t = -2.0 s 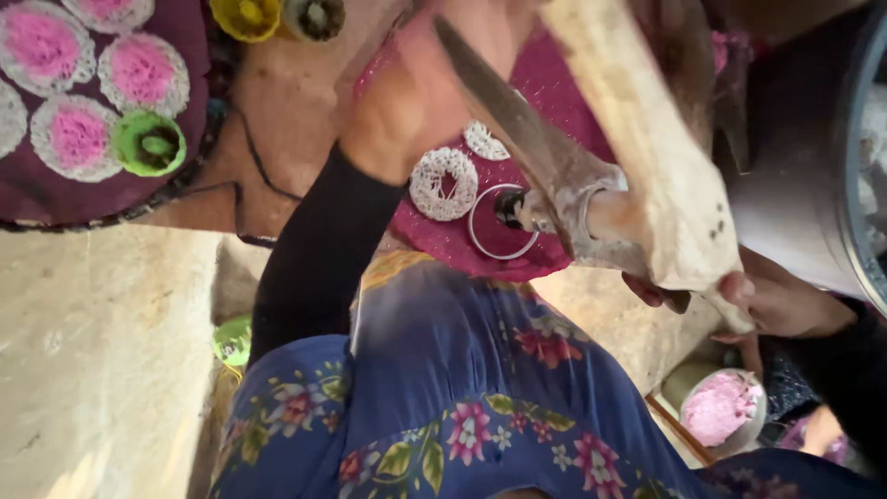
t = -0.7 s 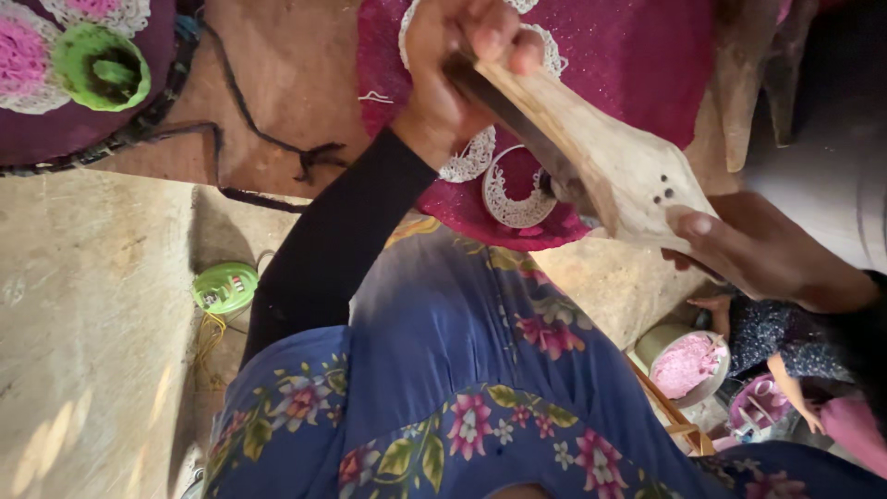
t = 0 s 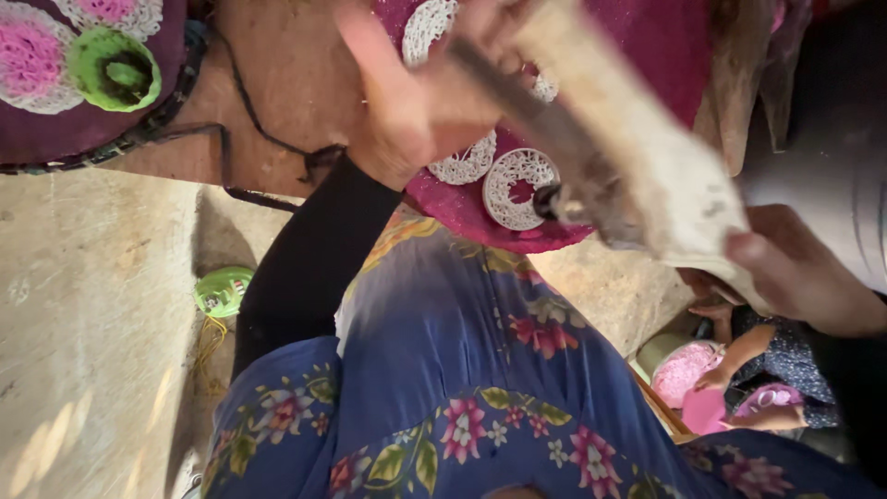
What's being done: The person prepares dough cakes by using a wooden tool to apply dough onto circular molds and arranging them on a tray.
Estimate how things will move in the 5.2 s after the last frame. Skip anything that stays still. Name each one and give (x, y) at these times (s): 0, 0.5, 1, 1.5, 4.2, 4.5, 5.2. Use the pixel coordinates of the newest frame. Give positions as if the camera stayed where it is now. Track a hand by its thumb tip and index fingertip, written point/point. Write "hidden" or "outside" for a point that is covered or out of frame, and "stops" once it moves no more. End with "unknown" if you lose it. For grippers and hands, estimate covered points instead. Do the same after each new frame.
light wooden press plunger: (663, 173) (587, 118) (580, 102) (584, 101) (609, 112) (640, 118) (433, 33)
dark wooden press barrel with nozzle: (589, 187) (500, 140) (498, 136) (505, 138) (561, 124) (590, 138) (245, 7)
white ring mold: (523, 189) (523, 189) (523, 189) (528, 206) (566, 139) (566, 139) (556, 145)
left hand: (448, 127)/(542, 28) (574, 164)/(570, 120) (563, 158)/(560, 118) (558, 153)/(568, 118) outside outside (496, 81)/(487, 42)
right hand: (721, 239)/(685, 262) (554, 236)/(571, 191) (543, 236)/(557, 191) (519, 249)/(547, 172) (658, 149)/(685, 207) (689, 157)/(721, 218) (540, 196)/(584, 100)

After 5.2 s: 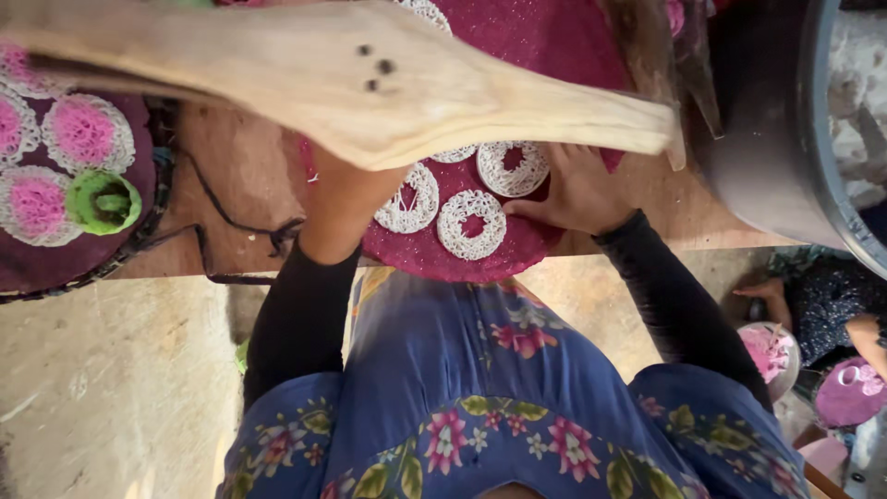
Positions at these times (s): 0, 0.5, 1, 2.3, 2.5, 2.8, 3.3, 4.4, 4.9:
light wooden press plunger: (367, 86) (307, 105) (240, 122) (585, 226) (656, 148) (849, 230) (645, 62) outside outside
dark wooden press barrel with nozzle: (194, 97) (162, 132) (103, 167) (463, 189) (504, 231) (447, 167) (587, 343) (510, 203) (578, 124)
white ring mold: (513, 161) (571, 120) (602, 122) (572, 202) (567, 215) stops
left hand: (434, 117)/(417, 85) (384, 130)/(344, 89) (343, 141)/(283, 98) (553, 139)/(552, 106) (529, 153)/(523, 127) (458, 215)/(474, 179) (623, 255)/(679, 214) (474, 136)/(510, 121) (646, 21)/outside
right hand: (507, 211)/(529, 116) (546, 171)/(605, 56) (577, 166)/(654, 72) outside/(693, 24) outside/(704, 9) outside (785, 128)/(814, 79) (885, 170)/(859, 159) outside

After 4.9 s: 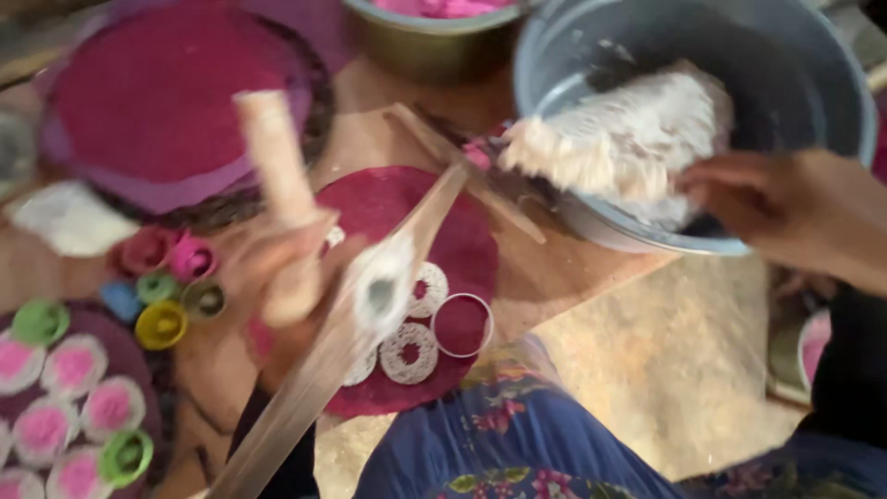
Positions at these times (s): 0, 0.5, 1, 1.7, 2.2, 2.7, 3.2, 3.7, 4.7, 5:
light wooden press plunger: (288, 236) (268, 188) (258, 202) (233, 203) (261, 211) (434, 314) (494, 250) (453, 321) (410, 103) (393, 110)
dark wooden press barrel with nozzle: (371, 298) (376, 257) (358, 272) (346, 267) (163, 241) (264, 281) (323, 329) (413, 356) (401, 135) (384, 139)
dough spatula: (638, 173) (360, 302) (309, 196) (402, 270) (625, 163) (576, 241) (576, 241) (576, 241) hidden hidden
left hand: (376, 230)/(353, 214) (360, 205)/(349, 198) (354, 224)/(336, 218) (352, 225)/(328, 210) (211, 227)/(199, 200) (302, 253)/(301, 224) (363, 324)/(331, 298) (446, 381)/(429, 352) (384, 422)/(384, 409) (407, 412)/(414, 406)
right hand: (701, 204)/(685, 193) (470, 279)/(436, 246) (458, 269)/(444, 228) (496, 278)/(484, 249) (678, 214)/(660, 198) (503, 264)/(467, 260) (501, 332)/(474, 249) (469, 406)/(462, 288) (400, 122)/(389, 124) (395, 135)/(381, 139)

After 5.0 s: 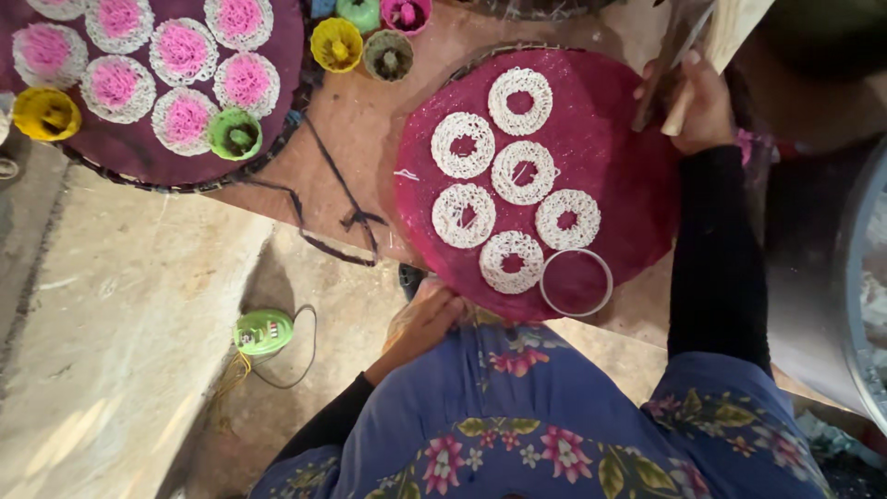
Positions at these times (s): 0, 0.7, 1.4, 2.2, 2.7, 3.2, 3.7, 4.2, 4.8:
light wooden press plunger: (723, 28) (787, 194) (771, 291) (636, 210) (595, 216) (566, 184) (523, 189) (500, 191) (442, 187)
dark wooden press barrel with nozzle: (675, 49) (748, 162) (720, 202) (566, 185) (524, 198) (495, 205) (465, 209) (456, 211) (401, 204)
white ring mold: (577, 283) (577, 283) (429, 217) (443, 228) (434, 218) stops
round tray with magenta cloth: (538, 183) (501, 174) (515, 170) stops
left hand: (456, 304)/(461, 303) (355, 183)/(363, 177) (422, 208)/(403, 122) (429, 271)/(403, 182) (379, 195)/(365, 100) (303, 66)/(388, 62) (262, 80)/(342, 131) (293, 88)/(331, 116) (237, 86)/(278, 114)
right hand: (697, 56)/(667, 46) (686, 217)/(650, 203) (659, 323)/(665, 250) (599, 305)/(594, 246) (593, 315)/(572, 261) (648, 235)/(611, 244) (612, 219)/(583, 228) (570, 213)/(581, 244) (495, 210)/(545, 252)

